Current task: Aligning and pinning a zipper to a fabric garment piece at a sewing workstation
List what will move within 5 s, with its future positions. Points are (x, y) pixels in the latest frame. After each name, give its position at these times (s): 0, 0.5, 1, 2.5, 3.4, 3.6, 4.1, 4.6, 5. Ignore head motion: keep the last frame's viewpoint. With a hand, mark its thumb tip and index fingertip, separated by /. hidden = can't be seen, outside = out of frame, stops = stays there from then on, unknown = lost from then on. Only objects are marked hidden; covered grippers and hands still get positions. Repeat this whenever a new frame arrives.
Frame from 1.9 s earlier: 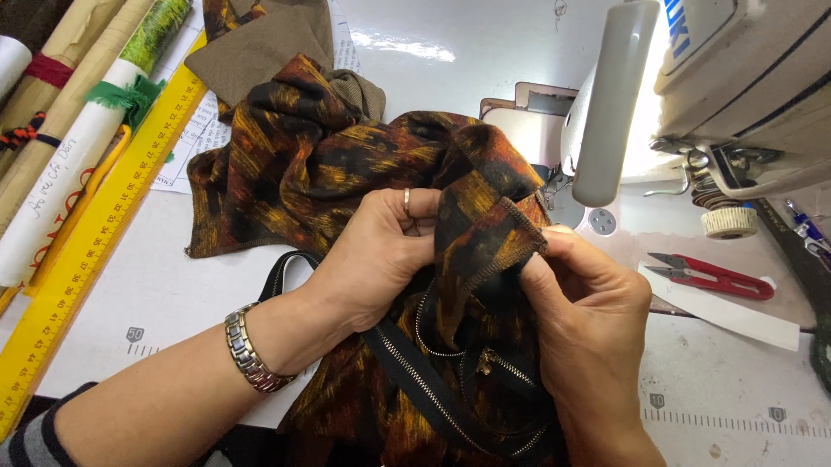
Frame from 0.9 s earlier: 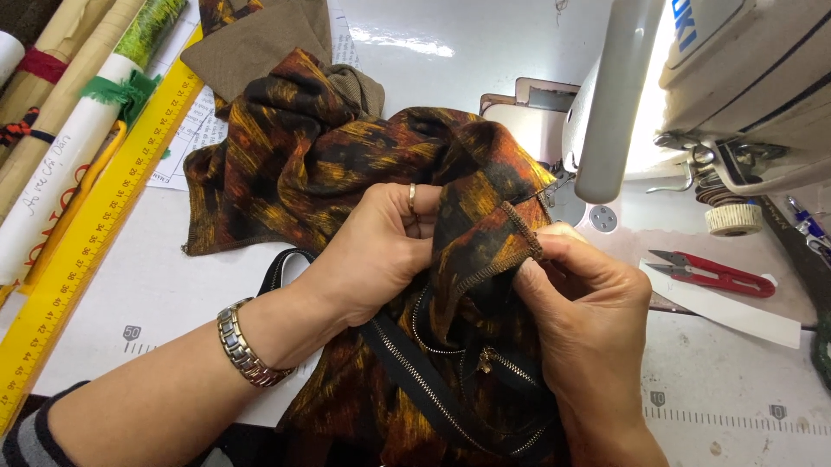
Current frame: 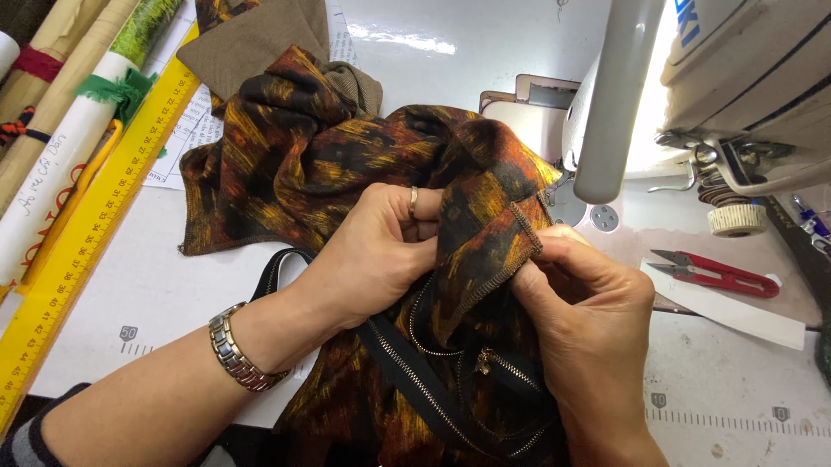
black, orange and yellow patterned garment: (390, 162) (389, 163) (393, 161) (395, 155) (391, 147) (471, 179) (472, 201) (426, 168) (399, 157)
black zipper with metal teeth: (419, 385) (417, 384) (419, 385) (417, 383) (420, 395) (423, 405) (425, 416) (418, 402) (416, 399)
left hand: (487, 243)/(508, 232) (487, 252)/(505, 234) (487, 245)/(506, 235) (483, 227)/(464, 229) (444, 197)/(471, 209) (439, 207)/(456, 194) (451, 235)/(441, 238) (466, 234)/(445, 274) (486, 237)/(498, 219)
right hand: (505, 255)/(499, 251) (501, 253)/(496, 259) (504, 254)/(500, 249) (546, 252)/(548, 255) (537, 248)/(556, 232) (549, 259)/(539, 246) (549, 262)/(539, 246) (544, 240)/(542, 225) (532, 240)/(532, 229)

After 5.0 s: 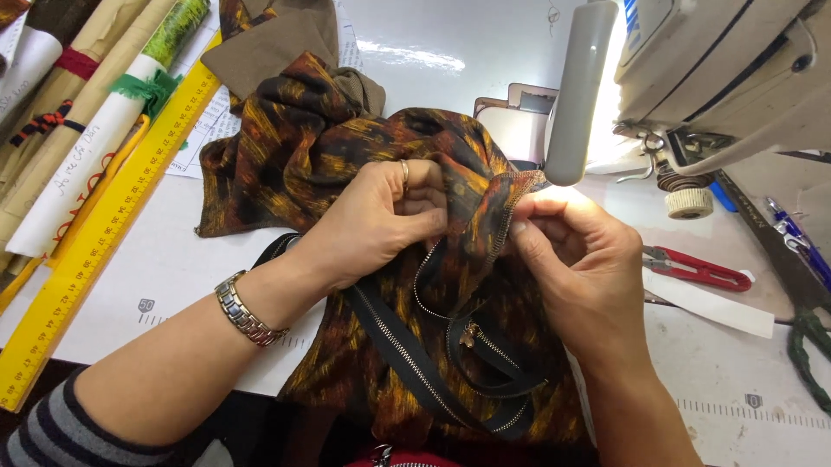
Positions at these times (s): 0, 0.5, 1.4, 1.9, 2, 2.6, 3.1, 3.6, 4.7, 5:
black, orange and yellow patterned garment: (396, 145) (380, 146) (367, 146) (369, 145) (369, 145) (371, 140) (403, 129) (416, 124) (371, 135) (365, 132)
left hand: (471, 216)/(482, 202) (468, 218)/(480, 196) (457, 212)/(459, 212) (457, 206)/(477, 201) (452, 206)/(477, 202) (450, 191)/(476, 186) (433, 170)/(447, 176) (437, 177)/(451, 177) (475, 225)/(459, 197) (456, 195)/(441, 199)
right hand: (513, 223)/(513, 212) (502, 225)/(496, 216) (465, 243)/(484, 239) (467, 245)/(492, 253) (469, 242)/(496, 260) (514, 225)/(533, 249) (521, 218)/(537, 244) (527, 218)/(544, 243) (452, 262)/(455, 262) (474, 257)/(479, 265)

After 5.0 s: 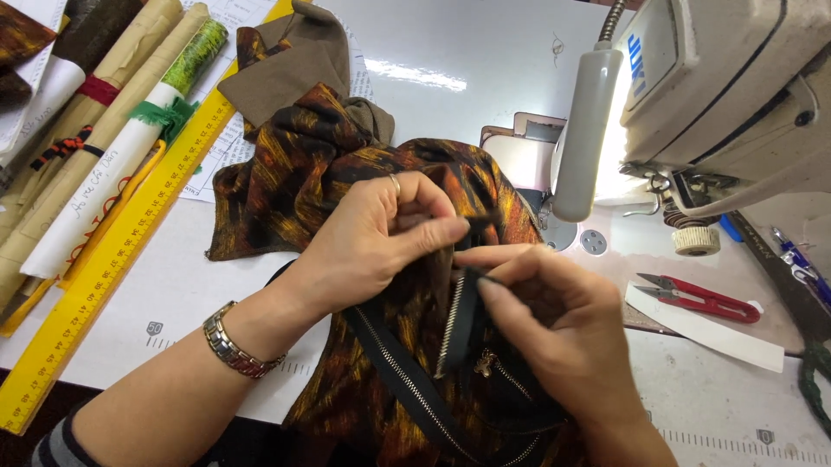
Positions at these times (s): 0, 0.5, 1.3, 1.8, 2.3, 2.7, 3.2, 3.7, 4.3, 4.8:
black, orange and yellow patterned garment: (377, 166) (364, 166) (347, 172) (347, 173) (352, 170) (355, 172) (359, 175) (431, 251) (436, 325) (427, 303)
black zipper with metal teeth: (409, 384) (409, 386) (405, 392) (403, 390) (403, 387) (404, 387) (401, 389) (411, 393) (419, 403) (411, 398)
left hand: (464, 228)/(449, 231) (446, 205)/(465, 200) (450, 209)/(442, 206) (463, 234)/(468, 197) (462, 230)/(468, 204) (462, 233)/(470, 207) (462, 239)/(472, 212) (458, 199)/(451, 177) (482, 292)/(520, 249) (508, 275)/(491, 252)
right hand: (482, 290)/(487, 298) (509, 262)/(516, 262) (495, 284)/(502, 282) (529, 270)/(536, 265) (530, 278)/(538, 274) (525, 271)/(529, 270) (504, 270)/(511, 266) (520, 266)/(533, 267) (565, 264)/(581, 271) (542, 264)/(552, 262)

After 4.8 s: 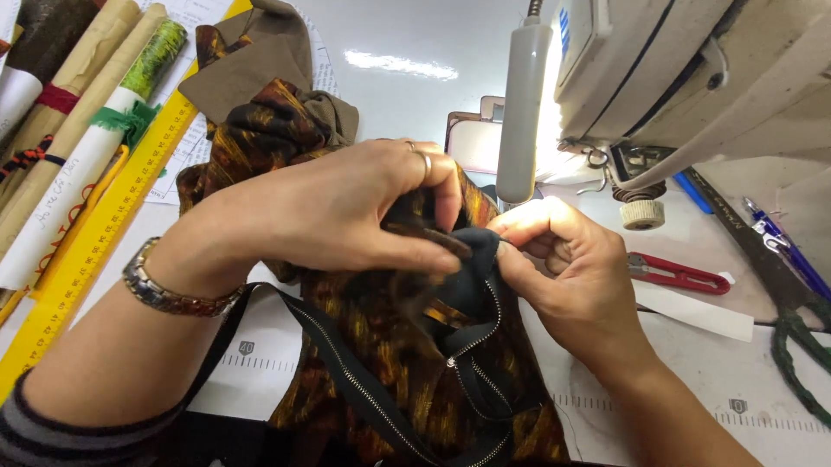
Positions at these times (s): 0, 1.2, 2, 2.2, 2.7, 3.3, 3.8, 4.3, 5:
black, orange and yellow patterned garment: (377, 292) (371, 290) (294, 214) (161, 215) (274, 140) (259, 136) (232, 132) (227, 129) (222, 131)
black zipper with metal teeth: (361, 387) (361, 389) (205, 296) (36, 245) (351, 300) (360, 312) (362, 316) (372, 307) (370, 301)
left hand: (450, 260)/(433, 238) (472, 226)/(465, 231) (387, 13)/(347, 56) (409, 27)/(376, 58) (448, 175)/(438, 181) (435, 196)/(435, 198) (418, 176)/(417, 180) (407, 166)/(404, 171) (403, 170)/(405, 174)
right hand: (494, 247)/(504, 244) (497, 246)/(501, 233) (287, 302)/(300, 261) (153, 59)/(178, 26) (380, 391)/(360, 365) (458, 248)/(458, 215) (421, 254)/(433, 262) (424, 263)/(430, 258) (423, 250)/(418, 243)

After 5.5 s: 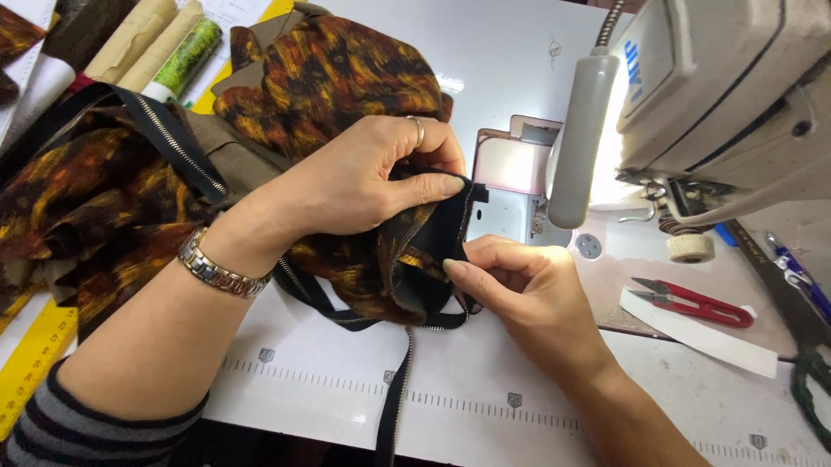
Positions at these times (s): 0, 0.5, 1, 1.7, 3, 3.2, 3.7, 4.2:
black, orange and yellow patterned garment: (292, 136) (364, 150) (347, 159) (331, 180) (363, 222) (384, 185) (397, 167) (367, 158)
black zipper with metal teeth: (408, 326) (442, 365) (422, 350) (427, 358) (388, 368) (405, 309) (392, 279) (473, 300)
left hand: (461, 187)/(453, 190) (508, 242)/(484, 236) (504, 229)/(485, 219) (488, 245)/(473, 214) (377, 363)/(329, 370) (397, 371)/(403, 314) (392, 225)/(301, 180) (495, 273)/(519, 255)
right hand: (451, 268)/(459, 290) (504, 350)/(491, 353) (578, 290)/(568, 287) (533, 282)/(511, 257) (543, 282)/(519, 263) (546, 281)/(521, 261) (543, 272)/(517, 251) (545, 271)/(525, 257)

